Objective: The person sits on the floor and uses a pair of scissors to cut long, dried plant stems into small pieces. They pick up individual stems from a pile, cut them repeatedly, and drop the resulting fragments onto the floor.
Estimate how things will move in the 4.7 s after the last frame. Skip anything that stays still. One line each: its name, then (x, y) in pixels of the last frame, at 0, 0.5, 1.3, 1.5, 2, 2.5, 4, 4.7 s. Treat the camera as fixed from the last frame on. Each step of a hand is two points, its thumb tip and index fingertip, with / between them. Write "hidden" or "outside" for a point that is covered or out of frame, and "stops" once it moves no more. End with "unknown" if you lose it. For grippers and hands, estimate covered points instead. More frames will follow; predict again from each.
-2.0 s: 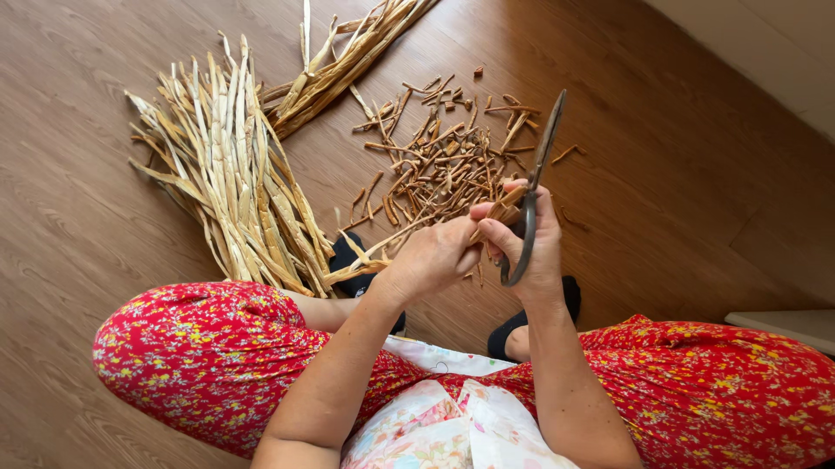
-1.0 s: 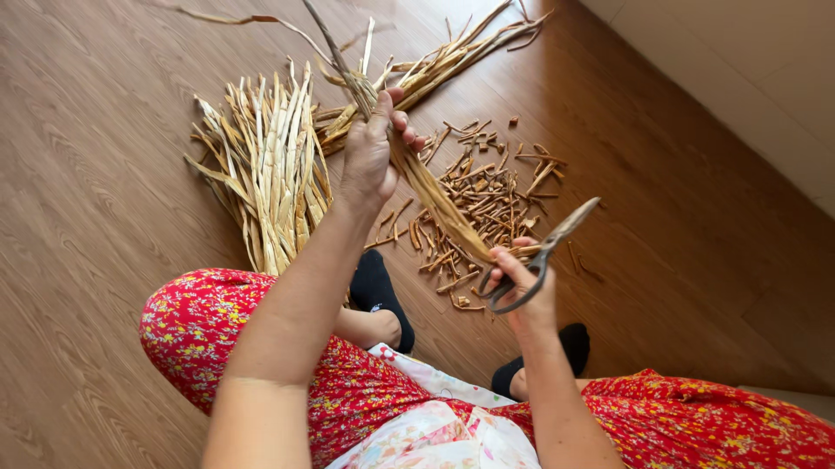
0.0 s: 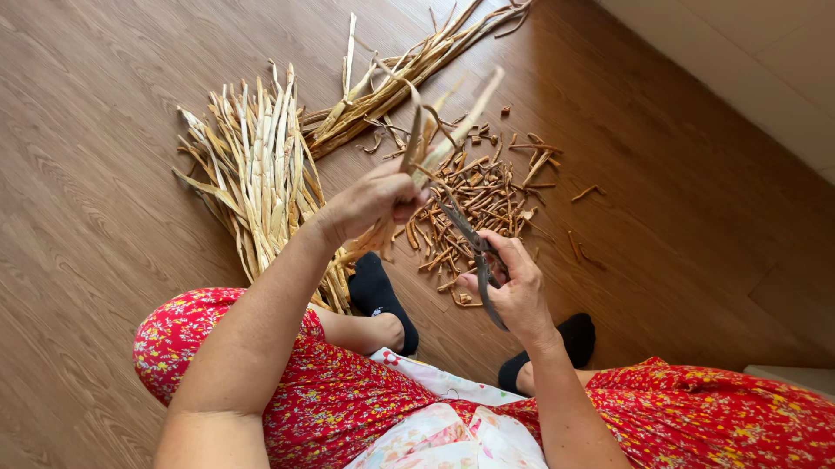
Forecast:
large metal scissors: (475, 245) (471, 244) (493, 244) (521, 245) (523, 243) (527, 240) (525, 232) (573, 233)
bunch of dried stems: (398, 195) (418, 217) (446, 213) (444, 207) (445, 216) (439, 232) (402, 181) (464, 203)
left hand: (416, 189)/(427, 181) (437, 217)/(458, 211) (435, 231)/(469, 190) (427, 218)/(468, 183) (424, 225)/(467, 199) (427, 239)/(463, 224) (406, 168)/(427, 140) (459, 224)/(476, 214)
right hand: (462, 279)/(480, 233) (459, 278)/(479, 234) (474, 279)/(487, 238) (498, 263)/(508, 238) (505, 256)/(506, 236) (510, 258)/(514, 233) (492, 251)/(504, 232) (557, 222)/(554, 213)

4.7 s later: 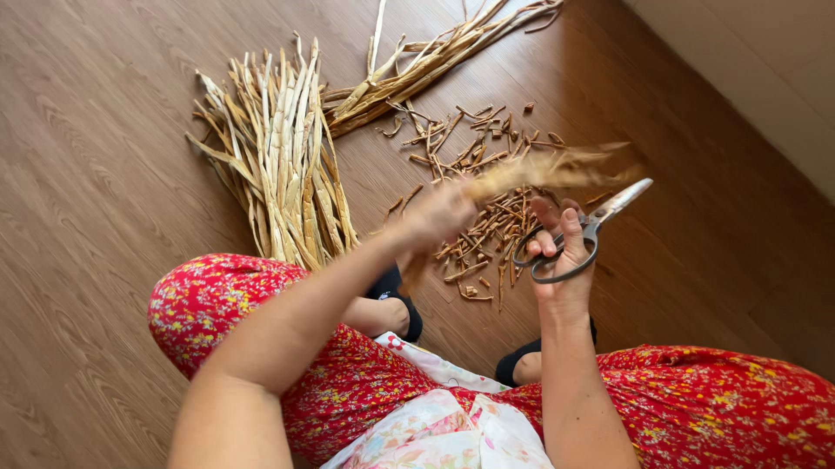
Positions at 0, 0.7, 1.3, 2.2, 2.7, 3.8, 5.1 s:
large metal scissors: (587, 227) (557, 229) (530, 234) (522, 240) (521, 240) (516, 238) (547, 253)
bunch of dried stems: (483, 189) (285, 199) hidden hidden hidden hidden hidden
bunch of dried stems: (424, 72) (424, 72) (424, 72) (437, 41) (448, 91) (446, 116) (544, 210)
few long flat dried stems: hidden hidden hidden (450, 16) (478, 74) (495, 102) (495, 102)
left hand: (476, 209)/(493, 201) (321, 244)/(288, 238) (346, 133)/(333, 109) (382, 104)/(382, 101) (426, 150)/(428, 150) (421, 195)/(409, 183) (509, 219)/(513, 161)
right hand: (573, 214)/(570, 206) (537, 224)/(539, 214) (510, 234)/(511, 225) (502, 245)/(507, 237) (501, 247)/(507, 239) (497, 244)/(503, 236) (517, 228)/(512, 233)

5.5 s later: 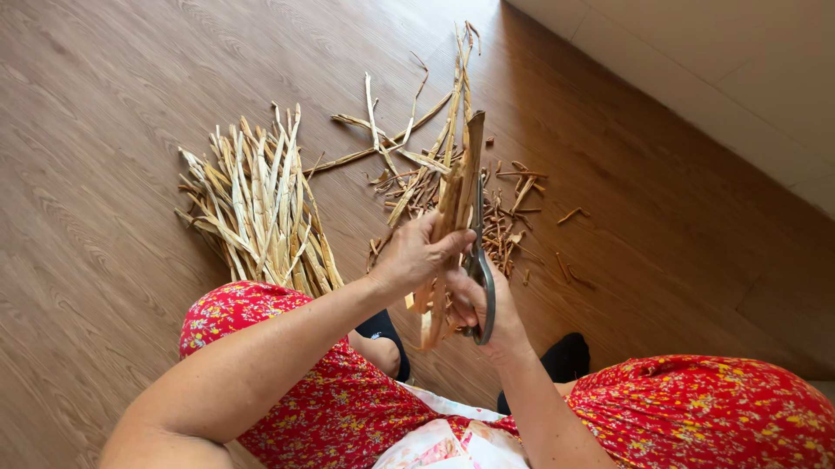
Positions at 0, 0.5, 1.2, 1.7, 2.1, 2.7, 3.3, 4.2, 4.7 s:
large metal scissors: (478, 254) (584, 233) (559, 232) (555, 233) (549, 231) (504, 264) (501, 264) (526, 259) (523, 266)
bunch of dried stems: (447, 234) (457, 261) (451, 271) (451, 271) (425, 240) (399, 240) (403, 254) (417, 251) (412, 240)
left hand: (470, 235)/(464, 232) (485, 276)/(481, 260) (477, 268)/(487, 261) (475, 259)/(481, 258) (458, 226)/(461, 226) (435, 230)/(438, 229) (448, 259)/(444, 252) (450, 229)/(455, 230) (451, 229)/(449, 217)
right hand: (454, 273)/(455, 257) (534, 234)/(556, 221) (517, 245)/(543, 228) (514, 242)/(539, 228) (524, 249)/(538, 217) (485, 293)/(491, 259) (481, 292)/(491, 247) (497, 278)/(511, 245) (491, 281)/(507, 245)

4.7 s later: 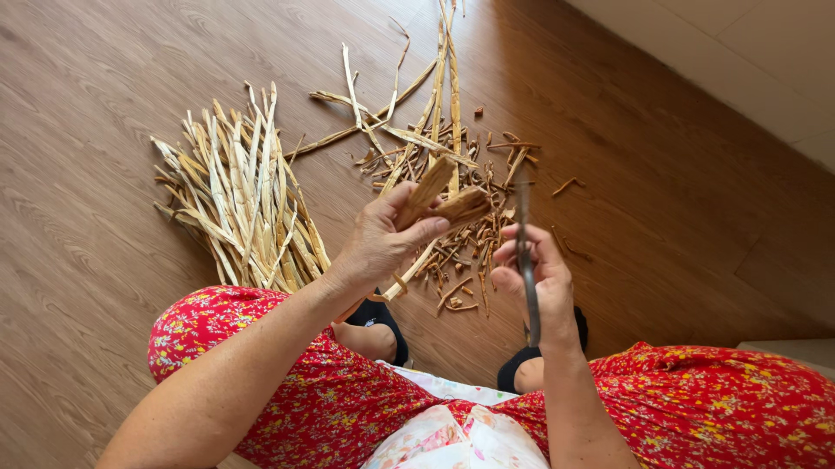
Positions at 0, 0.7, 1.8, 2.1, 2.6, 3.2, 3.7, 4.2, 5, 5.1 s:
large metal scissors: (524, 255) (498, 258) (532, 228) (644, 243) (539, 263) (520, 237) (480, 247) (472, 252) (556, 225) (557, 226)
bunch of dried stems: (404, 234) (401, 227) (436, 262) (488, 241) (378, 172) (353, 180) (410, 162) (419, 176) (401, 177) (398, 178)
left hand: (446, 220)/(443, 207) (440, 226)/(444, 213) (481, 283)/(482, 243) (509, 314)/(499, 303) (354, 108)/(363, 99) (344, 106)/(366, 98) (427, 183)/(435, 169) (440, 191)/(443, 188) (406, 192)/(408, 204) (404, 192)/(405, 203)
right hand: (491, 273)/(507, 233) (475, 291)/(485, 253) (477, 254)/(501, 225) (573, 231)/(609, 219) (495, 259)/(511, 246) (494, 242)/(503, 231) (456, 272)/(470, 229) (457, 278)/(460, 249) (544, 233)/(535, 220) (540, 234)/(536, 225)

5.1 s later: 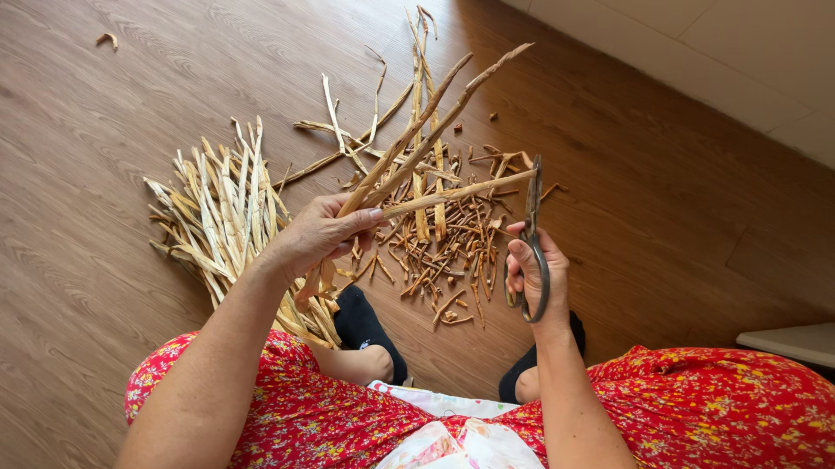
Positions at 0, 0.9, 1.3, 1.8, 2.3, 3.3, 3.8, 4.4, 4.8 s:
large metal scissors: (532, 232) (504, 248) (515, 234) (608, 234) (585, 220) (563, 222) (545, 235) (525, 257) (524, 256)
bunch of dried stems: (369, 198) (384, 237) (410, 219) (515, 248) outside (231, 271) (221, 264) stops
left hand: (377, 211)/(380, 222) (391, 255)/(393, 249) (423, 234)/(432, 223) (452, 294)/(455, 284) outside (251, 262)/(200, 267) (305, 303)/(293, 301) (357, 188)/(351, 156) (383, 163)/(389, 163)
right hand: (516, 242)/(512, 232) (485, 263)/(489, 242) (485, 253)/(495, 226) (569, 222)/(598, 201) (556, 217)/(567, 203) (538, 228)/(542, 212) (524, 242)/(528, 226) (504, 264)/(510, 252) (504, 261)/(510, 253)

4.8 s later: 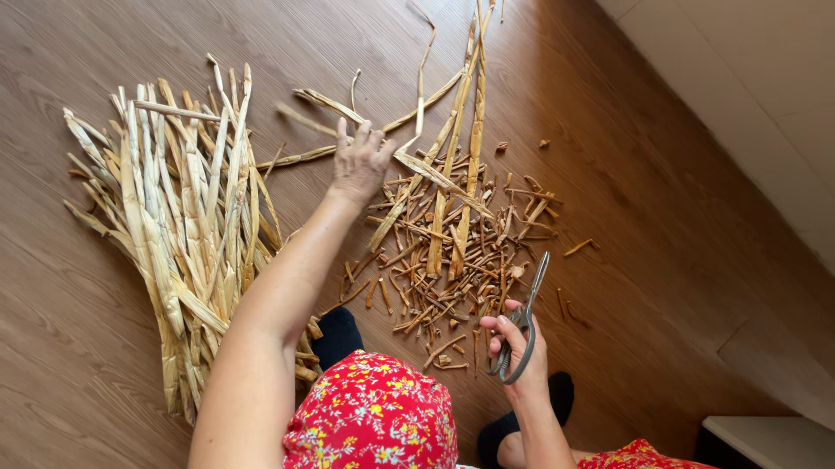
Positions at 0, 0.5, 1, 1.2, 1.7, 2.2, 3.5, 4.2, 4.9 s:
large metal scissors: (524, 315) (519, 316) (517, 316) (519, 315) (518, 317) (513, 316) (511, 316) (460, 321) (466, 309)
bunch of thin dried stems: (378, 137) (368, 138) (350, 133) (353, 124) (335, 122) (389, 127) (369, 140) (405, 204) (415, 230)
left hand: (381, 142)/(388, 145) (330, 130)/(342, 125) (307, 156)/(315, 130) (331, 132)/(318, 125) (310, 163)/(301, 154) (388, 180)/(374, 184) (380, 173)/(377, 164) (426, 206)/(417, 202) (434, 240)/(436, 222)
right hand: (504, 318)/(508, 303) (499, 320)/(504, 305) (497, 320)/(501, 305) (498, 319)/(503, 304) (498, 321)/(503, 307) (495, 321)/(499, 306) (492, 322)/(498, 306) (444, 338)/(443, 314) (450, 317)/(449, 306)

